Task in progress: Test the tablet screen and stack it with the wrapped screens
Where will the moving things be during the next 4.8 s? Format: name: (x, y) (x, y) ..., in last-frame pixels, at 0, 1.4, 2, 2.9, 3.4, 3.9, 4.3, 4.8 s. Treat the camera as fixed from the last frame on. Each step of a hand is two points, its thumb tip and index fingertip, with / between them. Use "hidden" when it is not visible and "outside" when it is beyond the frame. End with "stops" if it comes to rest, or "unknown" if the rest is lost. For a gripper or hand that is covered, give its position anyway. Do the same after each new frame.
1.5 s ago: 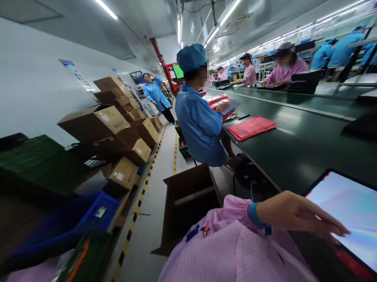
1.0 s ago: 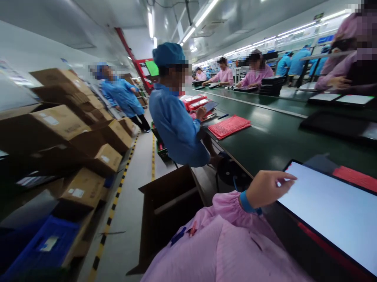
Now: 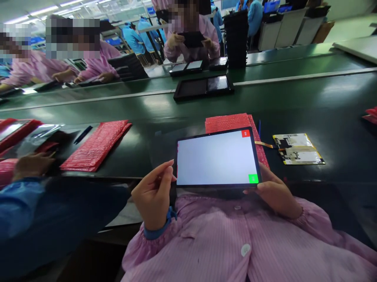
tablet screen panel: (217, 158) (221, 157) (219, 157) (264, 147) (234, 146) stops
blue pen: (260, 128) (260, 128) (260, 128) (260, 128) (260, 128) (260, 128) (261, 128) (306, 101)
orange flex ribbon cable: (263, 144) (263, 144) (263, 144) (263, 144) (263, 144) (243, 138) (246, 135) (247, 129)
left hand: (171, 168)/(171, 162) (194, 157)/(190, 147) (189, 156)/(184, 150) (188, 162)/(193, 147) (231, 185)/(217, 153) (232, 154)/(230, 137) (228, 146)/(228, 131) (226, 133)/(229, 126)
right hand: (257, 187)/(249, 163) (228, 170)/(219, 163) (298, 140)/(289, 136) unknown

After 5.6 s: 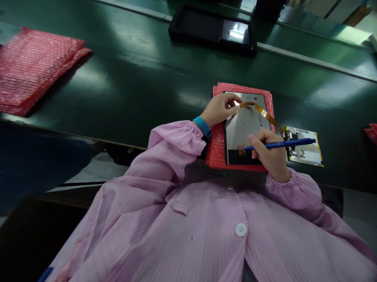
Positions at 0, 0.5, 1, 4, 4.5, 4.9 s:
tablet screen panel: (247, 128) (247, 128) (247, 128) (346, 111) (314, 118) (372, 131)
stack of red bubble wrap sleeves: (242, 128) (242, 128) (242, 128) (332, 123) (298, 122) (350, 135)
blue pen: (280, 144) (279, 144) (300, 105) hidden hidden (266, 119)
orange flex ribbon cable: (263, 111) (262, 111) (258, 111) (313, 144) stops
left hand: (237, 109)/(242, 105) (236, 109)/(242, 104) (236, 108)/(241, 103) (307, 120)/(312, 123) (307, 116)/(294, 111) (327, 97)/(341, 90)
right hand: (249, 135)/(259, 150) (249, 137)/(257, 152) (299, 99)/(304, 86) outside/(370, 156) unknown

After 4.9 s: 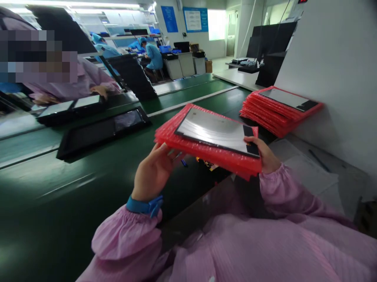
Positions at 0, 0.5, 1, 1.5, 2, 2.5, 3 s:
tablet screen panel: (217, 132) (250, 121) (250, 126) (250, 126) hidden hidden hidden
stack of red bubble wrap sleeves: (210, 141) (248, 127) (248, 130) (248, 130) hidden hidden hidden
left hand: (166, 145)/(172, 136) (152, 175)/(159, 168) (108, 218)/(116, 206) outside/(52, 280) outside outside outside

